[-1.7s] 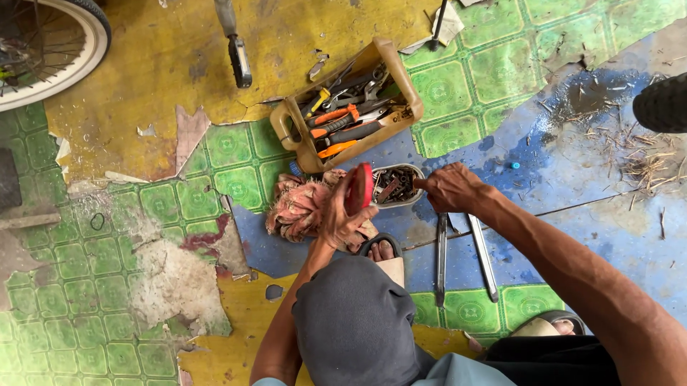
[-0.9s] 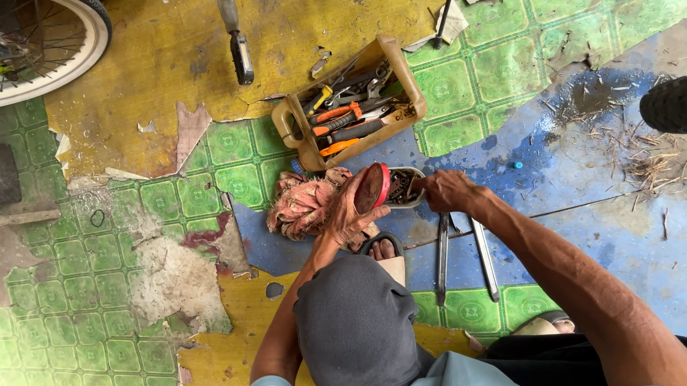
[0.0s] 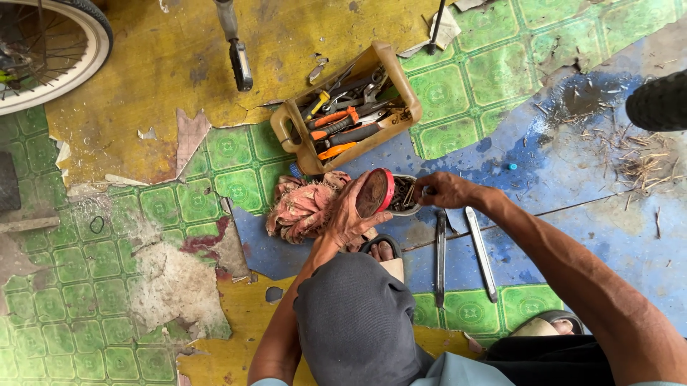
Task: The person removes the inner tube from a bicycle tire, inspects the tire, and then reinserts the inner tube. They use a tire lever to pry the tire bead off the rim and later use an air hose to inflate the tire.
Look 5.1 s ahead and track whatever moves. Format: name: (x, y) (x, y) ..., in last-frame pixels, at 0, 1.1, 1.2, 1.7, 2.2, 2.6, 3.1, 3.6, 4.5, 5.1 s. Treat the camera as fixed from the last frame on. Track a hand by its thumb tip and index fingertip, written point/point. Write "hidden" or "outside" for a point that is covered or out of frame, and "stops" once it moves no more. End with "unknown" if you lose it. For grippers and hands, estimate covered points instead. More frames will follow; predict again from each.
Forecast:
red-rimmed oval lid: (375, 193) (639, 308) stops
bicycle wheel with black knobby tire: (659, 103) (659, 103) (659, 103) outside outside outside outside outside outside outside
left hand: (391, 219)/(368, 172) (404, 203)/(424, 169) (426, 173)/(436, 132) (634, 117)/(611, 88) (636, 122)/(632, 84) (642, 125)/(641, 87) (643, 124)/(636, 93) (657, 112)/(646, 75) (621, 134)/(650, 75) (630, 53)/(665, 28)
right hand: (414, 199)/(414, 200) (674, 169)/(663, 157) outside outside outside (682, 73)/(679, 84) outside/(668, 76) (681, 83)/(657, 81) outside outside

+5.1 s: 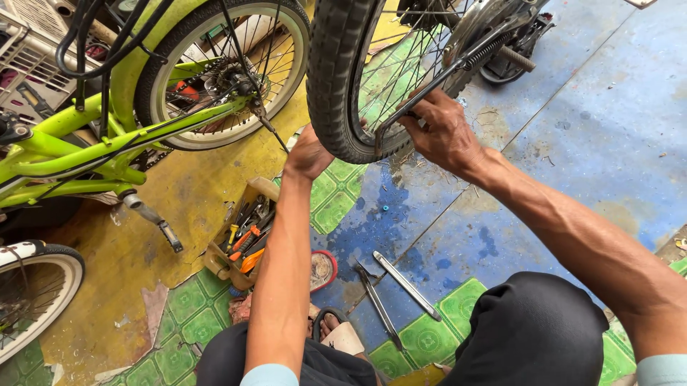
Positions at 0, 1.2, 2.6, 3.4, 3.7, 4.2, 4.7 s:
left hand: (341, 132)/(352, 113) (364, 123)/(368, 115) (370, 123)/(378, 113) (372, 123)/(372, 111) (379, 123)/(378, 112) (370, 118)/(380, 111) (382, 122)/(384, 113)
right hand: (402, 121)/(401, 114) (390, 104)/(391, 100) (391, 110)/(399, 110) (392, 109)/(397, 109) (397, 108)/(397, 109) stops

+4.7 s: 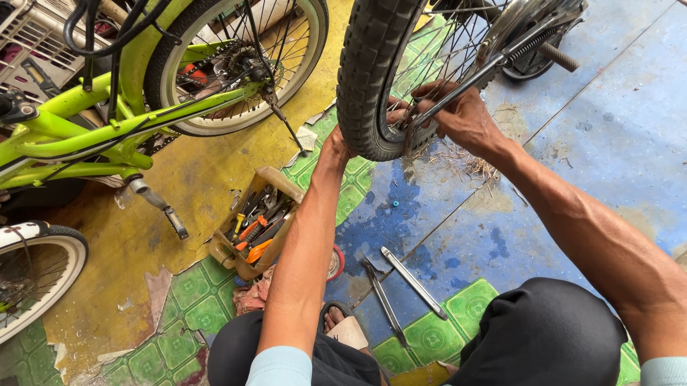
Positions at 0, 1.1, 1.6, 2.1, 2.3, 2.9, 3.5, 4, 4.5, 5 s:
left hand: (401, 116)/(403, 106) (400, 114)/(402, 104) (390, 113)/(396, 101) (381, 121)/(390, 105) (398, 118)/(402, 110) (384, 118)/(398, 108) (391, 110)/(398, 106) (394, 113)/(399, 108) (397, 113)/(403, 110) (390, 117)/(400, 110)

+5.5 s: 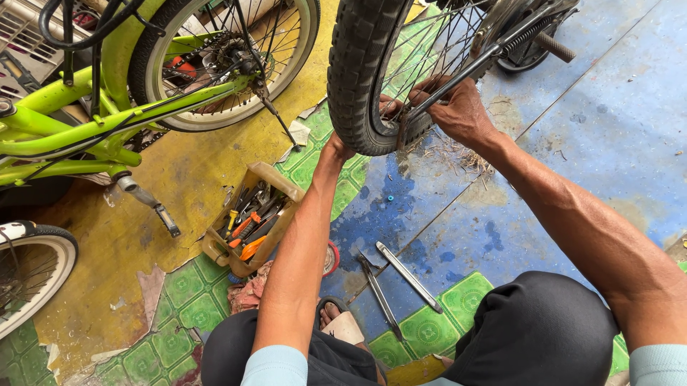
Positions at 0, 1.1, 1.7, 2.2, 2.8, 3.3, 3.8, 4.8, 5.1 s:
left hand: (384, 111)/(395, 104) (383, 109)/(392, 102) (400, 137)/(401, 130) (396, 136)/(396, 134) (395, 137)/(395, 140) (395, 137)/(395, 140) stops
right hand: (412, 97)/(415, 96) (416, 98)/(417, 96) (417, 97)/(417, 95) (415, 93)/(417, 90) (411, 95)/(413, 94) (414, 100)/(407, 91) (408, 97)/(411, 91) (410, 97)/(410, 90) (416, 94)/(411, 79)

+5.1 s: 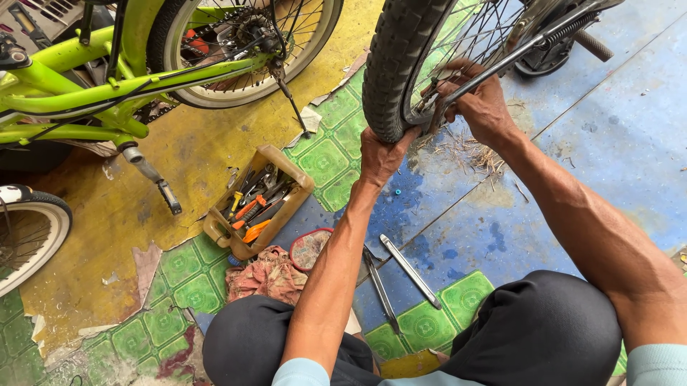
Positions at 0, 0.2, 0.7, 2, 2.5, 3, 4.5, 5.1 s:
bicycle wheel with black knobby tire: (438, 62) (437, 63) (438, 62) (445, 51) stops
left hand: (417, 131)/(417, 128) (417, 131)/(417, 127) (416, 132)/(415, 129) (418, 101)/(422, 88) (425, 101)/(425, 85) (427, 103)/(426, 87) (430, 100)/(426, 87) (427, 97)/(425, 84)
right hand: (441, 85)/(436, 71) (435, 86)/(437, 84) (439, 86)/(436, 82) (434, 87)/(443, 94) (439, 99)/(438, 86) (440, 97)/(442, 88) (433, 100)/(440, 92) (433, 97)/(440, 90)

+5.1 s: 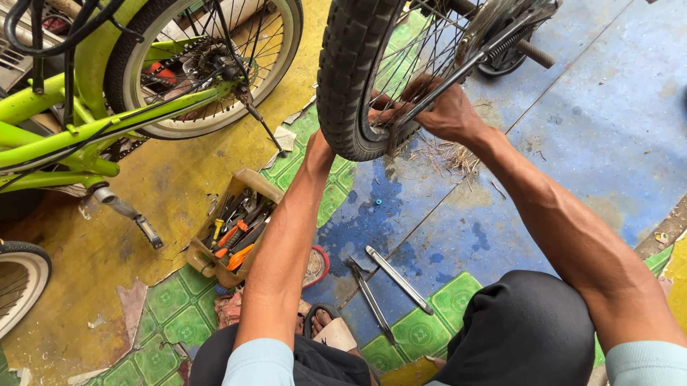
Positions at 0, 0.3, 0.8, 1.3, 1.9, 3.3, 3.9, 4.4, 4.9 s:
bicycle wheel with black knobby tire: (394, 71) (393, 72) (394, 75) (394, 72) (394, 74) (385, 98) stops
left hand: (391, 110)/(389, 97) (389, 108)/(388, 96) (386, 105)/(386, 93) (382, 102)/(383, 91) (378, 99)/(381, 88) (363, 141)/(365, 130) (346, 147)/(350, 146) (323, 280)/(319, 232) (308, 291)/(301, 246)
right hand: (397, 110)/(403, 102) (398, 108)/(405, 102) (400, 113)/(408, 106) (400, 109)/(407, 103) (402, 111)/(405, 102) (432, 87)/(432, 85) (376, 255)/(372, 256) (370, 243)/(366, 242) (334, 258)/(325, 254)

